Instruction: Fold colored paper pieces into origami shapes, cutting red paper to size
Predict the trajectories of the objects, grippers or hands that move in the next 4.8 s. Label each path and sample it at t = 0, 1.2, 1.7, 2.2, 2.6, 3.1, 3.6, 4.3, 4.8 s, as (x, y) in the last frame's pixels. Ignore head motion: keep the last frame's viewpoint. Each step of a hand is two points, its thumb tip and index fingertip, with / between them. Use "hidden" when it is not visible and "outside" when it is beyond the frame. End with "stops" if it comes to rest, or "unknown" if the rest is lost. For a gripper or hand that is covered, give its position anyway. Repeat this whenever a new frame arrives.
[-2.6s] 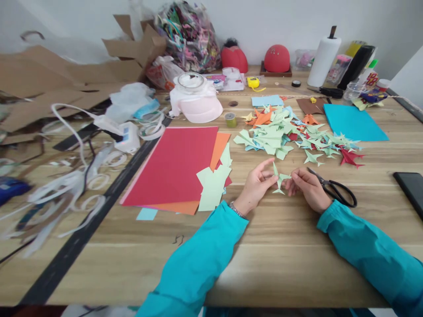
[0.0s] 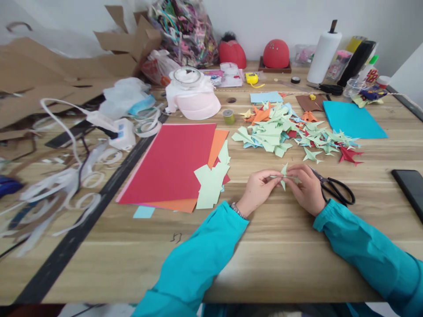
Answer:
left hand: (285, 178)/(284, 176) (282, 173)/(281, 171) (280, 173)/(278, 166) (282, 174)/(281, 166) (282, 175)/(282, 173) (280, 174)/(281, 173) (282, 178)/(283, 176) (283, 176)/(281, 174) (281, 174)/(278, 176)
right hand: (286, 178)/(284, 176) (292, 172)/(291, 173) (292, 171)/(291, 172) (291, 172)/(290, 173) (286, 179)/(289, 169) (290, 173)/(286, 169) (301, 169)/(292, 166) (301, 165)/(294, 161) (285, 179)/(283, 177)

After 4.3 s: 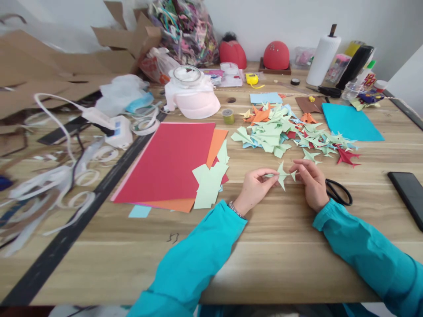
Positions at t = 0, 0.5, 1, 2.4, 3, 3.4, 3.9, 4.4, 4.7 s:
small light green origami figure: (282, 175) (280, 178) (278, 187) (278, 186) (280, 186) (281, 187) (280, 188) (279, 189) (278, 191)
left hand: (282, 176)/(280, 175) (280, 174)/(277, 176) (279, 176)/(276, 179) (276, 170)/(273, 177) (280, 174)/(280, 175) (281, 174)/(280, 180) (280, 173)/(278, 182) stops
right hand: (300, 166)/(293, 162) (284, 179)/(282, 178) (283, 188)/(281, 189) (285, 188)/(282, 190) (285, 186)/(285, 186) (284, 186)/(286, 187) (284, 187)/(284, 188) (284, 188)/(284, 189) (283, 190)/(282, 191)

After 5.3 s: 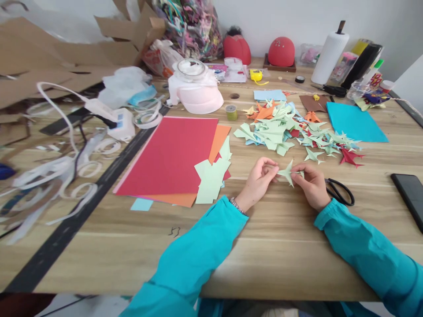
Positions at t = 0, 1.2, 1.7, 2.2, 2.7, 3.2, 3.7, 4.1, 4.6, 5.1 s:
small light green origami figure: (287, 173) (284, 172) (282, 173) (281, 175) (353, 154) (353, 152) (341, 138) (346, 139) hidden hidden
left hand: (280, 167)/(275, 166) (281, 173)/(278, 172) (278, 173)/(276, 172) (278, 174)/(276, 170) (276, 171)/(275, 173) (276, 170)/(275, 173) (279, 170)/(278, 173) (279, 170)/(278, 173) (245, 168)/(247, 165) (212, 146)/(205, 149)
right hand: (291, 174)/(292, 173) (291, 174)/(290, 173) (292, 175)/(290, 175) (291, 178)/(283, 180) (359, 163)/(357, 164) (358, 159)/(356, 160) (336, 142)/(336, 144) (367, 163)/(361, 178) (294, 199)/(303, 211) (291, 198)/(299, 208)

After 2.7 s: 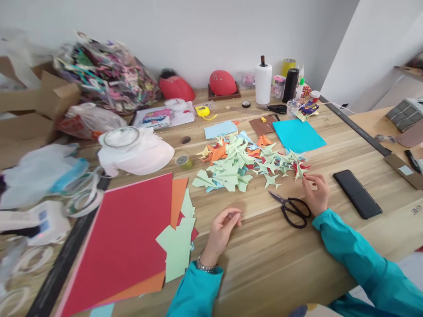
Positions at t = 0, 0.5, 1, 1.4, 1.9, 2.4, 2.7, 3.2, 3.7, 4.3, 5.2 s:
small light green origami figure: (299, 172) (299, 170) (288, 158) (292, 158) hidden hidden hidden hidden hidden hidden hidden
large red paper sheet: (126, 238) (126, 238) (126, 238) (126, 238) (126, 238) (120, 237) (110, 241) (26, 215) (273, 231) (259, 264) (260, 257)
left hand: (239, 214)/(240, 213) (239, 213)/(240, 213) (240, 212)/(242, 213) (241, 212)/(243, 213) (209, 222)/(211, 217) (170, 207)/(164, 211) (149, 211)/(156, 211) (65, 251)/(96, 231) (210, 262)/(223, 254) (220, 257)/(220, 243) (219, 273)/(227, 255)
right hand: (305, 179)/(304, 180) (303, 176)/(302, 177) (285, 163)/(286, 164) (311, 176)/(312, 188) (262, 233)/(275, 237) (261, 231)/(272, 234) (261, 231)/(271, 235) (260, 232)/(270, 236) (280, 232)/(275, 217) (277, 231)/(276, 221) (281, 228)/(280, 217)

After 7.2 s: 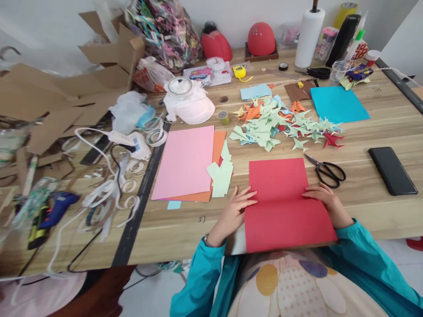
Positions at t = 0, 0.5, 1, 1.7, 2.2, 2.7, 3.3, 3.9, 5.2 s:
large red paper sheet: (283, 204) (278, 179) (278, 179) (277, 176) (278, 174) (278, 175) (277, 173) (275, 170) (273, 173)
left hand: (252, 206)/(260, 202) (252, 192)/(247, 181) (276, 197)/(282, 181) (276, 200)/(286, 179) (274, 196)/(275, 177) (271, 199)/(270, 175) (268, 193)/(263, 174) (263, 187)/(260, 175) (268, 191)/(261, 176)
right hand: (310, 202)/(302, 196) (303, 183)/(307, 174) (302, 186)/(301, 180) (302, 161)/(300, 157) (299, 164)/(296, 162) stops

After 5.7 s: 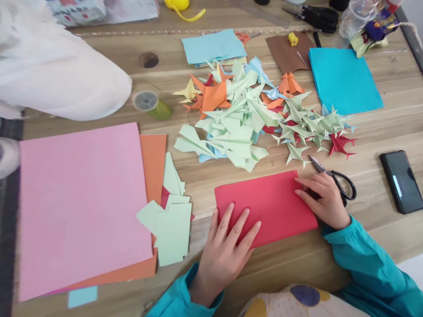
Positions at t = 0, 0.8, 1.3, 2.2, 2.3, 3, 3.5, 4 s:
right hand: (297, 190)/(294, 182) (299, 189)/(295, 181) (299, 189)/(294, 181) (303, 189)/(296, 178) stops

